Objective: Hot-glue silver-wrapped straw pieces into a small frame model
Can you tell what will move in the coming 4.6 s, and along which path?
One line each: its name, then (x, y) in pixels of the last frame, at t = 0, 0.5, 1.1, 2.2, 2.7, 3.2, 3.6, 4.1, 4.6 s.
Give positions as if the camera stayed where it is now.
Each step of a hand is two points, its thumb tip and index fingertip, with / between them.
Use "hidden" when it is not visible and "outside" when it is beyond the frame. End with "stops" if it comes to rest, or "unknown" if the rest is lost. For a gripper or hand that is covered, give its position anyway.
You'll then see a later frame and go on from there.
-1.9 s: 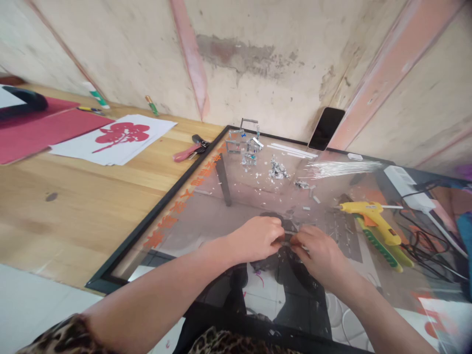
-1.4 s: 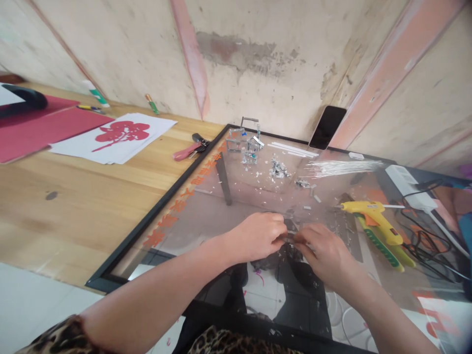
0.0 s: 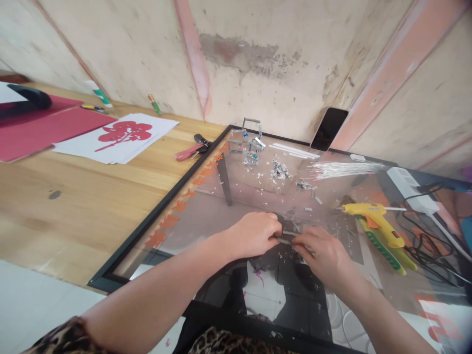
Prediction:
left hand: (276, 239)/(276, 240) (275, 239)/(277, 240) (277, 239)/(277, 242) (284, 233)/(284, 229) (283, 231)/(284, 231) (284, 231)/(284, 231) (284, 230)/(285, 232) (277, 227)/(279, 226) (277, 226)/(277, 223)
right hand: (298, 244)/(294, 247) (295, 245)/(292, 249) (296, 244)/(293, 251) (306, 236)/(301, 234) (303, 235)/(297, 234) (302, 235)/(297, 235) (302, 235)/(297, 236) (300, 233)/(292, 230) (305, 230)/(297, 225)

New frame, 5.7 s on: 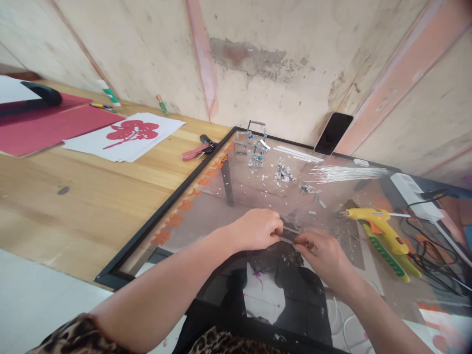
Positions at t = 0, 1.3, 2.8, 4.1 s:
left hand: (278, 238)/(277, 238) (276, 209)/(280, 212) (293, 236)/(298, 232) (305, 252)/(303, 247)
right hand: (300, 244)/(297, 247) (332, 221)/(324, 211) (314, 243)/(312, 245) (313, 244)/(313, 226)

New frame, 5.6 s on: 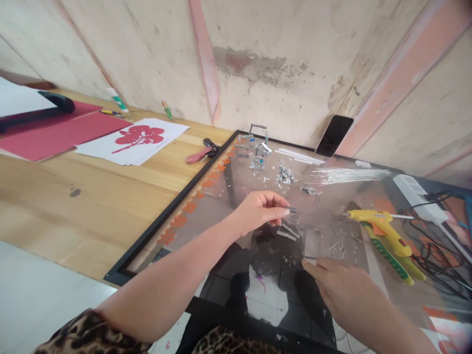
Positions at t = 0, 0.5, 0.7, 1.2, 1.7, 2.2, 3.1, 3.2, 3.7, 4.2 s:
right hand: (325, 281)/(303, 271) (310, 286)/(284, 267) (314, 293)/(287, 277) (312, 289)/(288, 274) (306, 273)/(285, 259) (298, 275)/(299, 285) (309, 297)/(290, 293) (311, 296)/(291, 280) outside/(276, 308) (312, 315)/(300, 275)

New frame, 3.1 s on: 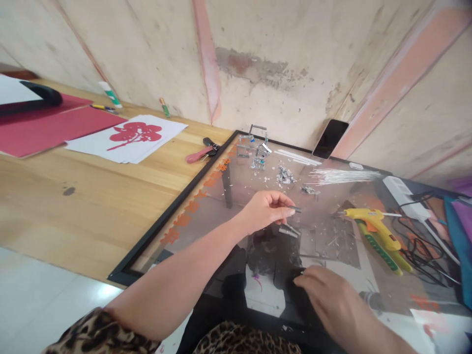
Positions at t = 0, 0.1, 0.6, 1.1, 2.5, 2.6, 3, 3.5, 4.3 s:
silver-wrapped straw piece: (296, 209) (296, 210) (297, 210) (299, 215) (306, 252) (306, 256) (301, 254) (299, 254) (294, 250)
left hand: (295, 212)/(292, 208) (295, 212)/(293, 209) (295, 213)/(293, 209) (297, 218)/(295, 214) (306, 252)/(305, 250) (307, 257)/(305, 255) (296, 260)/(298, 250) (291, 251)/(289, 250) (291, 250)/(288, 249)
right hand: (313, 289)/(295, 286) (314, 288)/(295, 274) (302, 349)/(284, 300) (315, 305)/(304, 269) (339, 251)/(332, 233) (349, 241)/(340, 231) (314, 252)/(311, 254) (309, 256)/(310, 261) (306, 252)/(305, 257)

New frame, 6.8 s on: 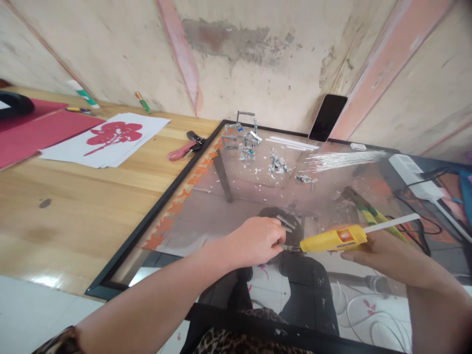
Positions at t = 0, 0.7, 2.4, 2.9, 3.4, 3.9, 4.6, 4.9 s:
yellow hot glue gun: (339, 239) (333, 239) (342, 227) (362, 212) (379, 201) stops
right hand: (341, 251)/(332, 247) (335, 251)/(328, 250) (344, 241)/(345, 231) unknown

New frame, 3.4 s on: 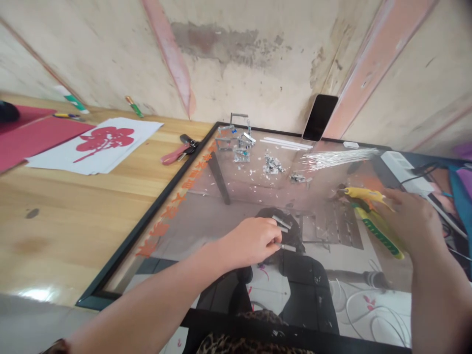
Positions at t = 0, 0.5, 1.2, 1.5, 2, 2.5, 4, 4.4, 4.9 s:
right hand: (369, 202)/(372, 195) (294, 250)/(295, 249) (293, 248)/(295, 250) (293, 247)/(295, 249) (293, 248)/(292, 250) (294, 248)/(291, 252) (293, 249)/(289, 253) (295, 251)/(290, 250) (294, 250)/(296, 255)

